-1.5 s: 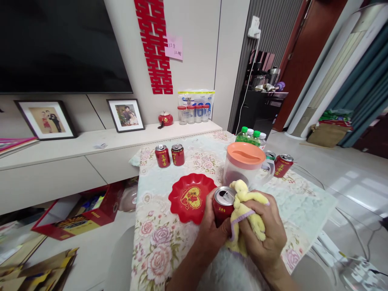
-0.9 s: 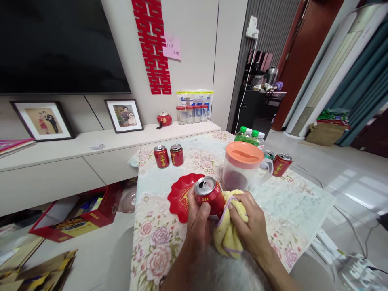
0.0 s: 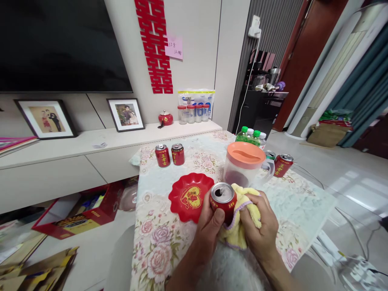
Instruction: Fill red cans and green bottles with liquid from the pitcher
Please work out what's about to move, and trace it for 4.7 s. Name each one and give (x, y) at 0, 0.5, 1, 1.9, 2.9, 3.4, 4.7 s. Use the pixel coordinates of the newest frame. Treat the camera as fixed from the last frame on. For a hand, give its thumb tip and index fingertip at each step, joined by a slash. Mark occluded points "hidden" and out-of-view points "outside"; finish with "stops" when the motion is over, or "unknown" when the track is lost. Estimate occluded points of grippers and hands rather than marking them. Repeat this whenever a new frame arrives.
red drink can: (222, 204) (212, 199) (225, 204) (215, 198) (212, 198) (223, 203) hidden
yellow cloth with purple trim: (241, 216) (232, 227) (247, 215) (234, 223) (231, 225) (242, 217) (242, 227)
left hand: (221, 207)/(220, 186) (212, 202)/(208, 185) (232, 211)/(225, 188) (218, 202)/(213, 185) (216, 202)/(210, 183) (230, 212)/(221, 185) unknown
right hand: (242, 204)/(241, 202) (233, 201)/(230, 204) (244, 207)/(244, 202) (235, 203)/(233, 203) (232, 202)/(230, 202) (241, 203)/(239, 199) (245, 200)/(239, 199)

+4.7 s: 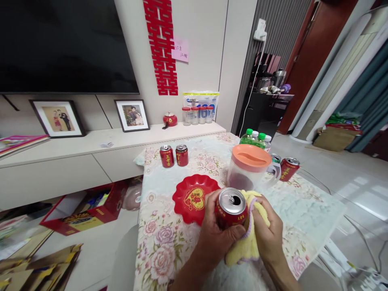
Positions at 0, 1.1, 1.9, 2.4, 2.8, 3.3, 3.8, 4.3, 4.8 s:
red drink can: hidden (235, 210) (234, 212) (221, 206) (213, 197) (227, 204) (229, 206) (217, 199) (228, 205)
yellow cloth with purple trim: (247, 230) (251, 230) (252, 231) (240, 242) (244, 240) (248, 222) (249, 223) (238, 229) (248, 226)
right hand: (250, 203)/(244, 202) (253, 204)/(247, 202) (255, 209)/(253, 206) (240, 202)/(234, 207) (242, 211)/(240, 211) (244, 218)/(245, 205) (248, 208)/(246, 202) (239, 213)/(236, 208) (248, 210)/(245, 204)

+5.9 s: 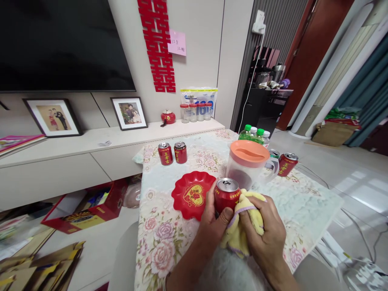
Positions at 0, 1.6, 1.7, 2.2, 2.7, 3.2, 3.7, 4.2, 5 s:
red drink can: (227, 199) (223, 199) (222, 199) (220, 197) (237, 209) (231, 206) (222, 198) (234, 209) (223, 203)
yellow cloth with purple trim: (243, 221) hidden (242, 244) (241, 240) (254, 228) (244, 239) (239, 235) (253, 244) (237, 267)
left hand: (232, 204)/(220, 180) (231, 208)/(215, 182) (231, 208)/(211, 181) (231, 206)/(210, 181) (249, 229)/(234, 190) (241, 224)/(224, 186) (233, 206)/(213, 181) (245, 236)/(227, 189) (233, 213)/(216, 184)

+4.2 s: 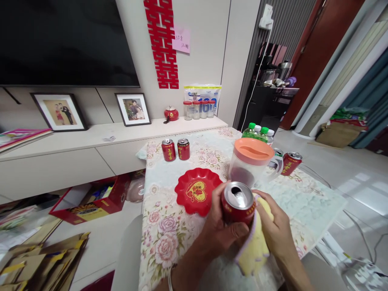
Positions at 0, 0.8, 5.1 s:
red drink can: (238, 205) (227, 199) hidden
yellow cloth with purple trim: (255, 239) (239, 260) (229, 225)
left hand: (249, 231)/(230, 186) (237, 209)/(220, 180) (174, 160)/(155, 146)
right hand: (256, 200)/(251, 193) (253, 237)/(248, 237) (269, 192)/(267, 193)

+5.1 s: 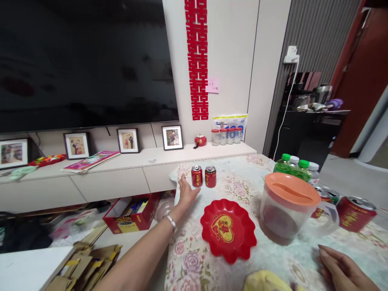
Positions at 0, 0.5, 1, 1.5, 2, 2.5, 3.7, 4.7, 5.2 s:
red drink can: (196, 176) (196, 174) (212, 188) (225, 216) (226, 218) (227, 219) (231, 220) stops
clear pitcher with orange lid: (286, 208) (286, 208) (286, 208) (286, 208) (286, 208) (285, 212) (270, 224) (266, 220) (263, 218)
left hand: (202, 187)/(187, 172) (202, 179)/(189, 166) (217, 194)/(209, 182) (229, 226)/(225, 204) (230, 231)/(225, 206) (228, 230)/(226, 206) (235, 234)/(227, 208) stops

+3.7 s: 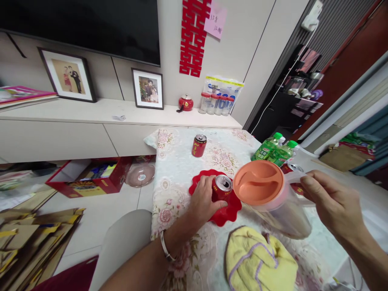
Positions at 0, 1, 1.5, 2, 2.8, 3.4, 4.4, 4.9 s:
clear pitcher with orange lid: (273, 199) (273, 196) (273, 195) (273, 193) (274, 191) stops

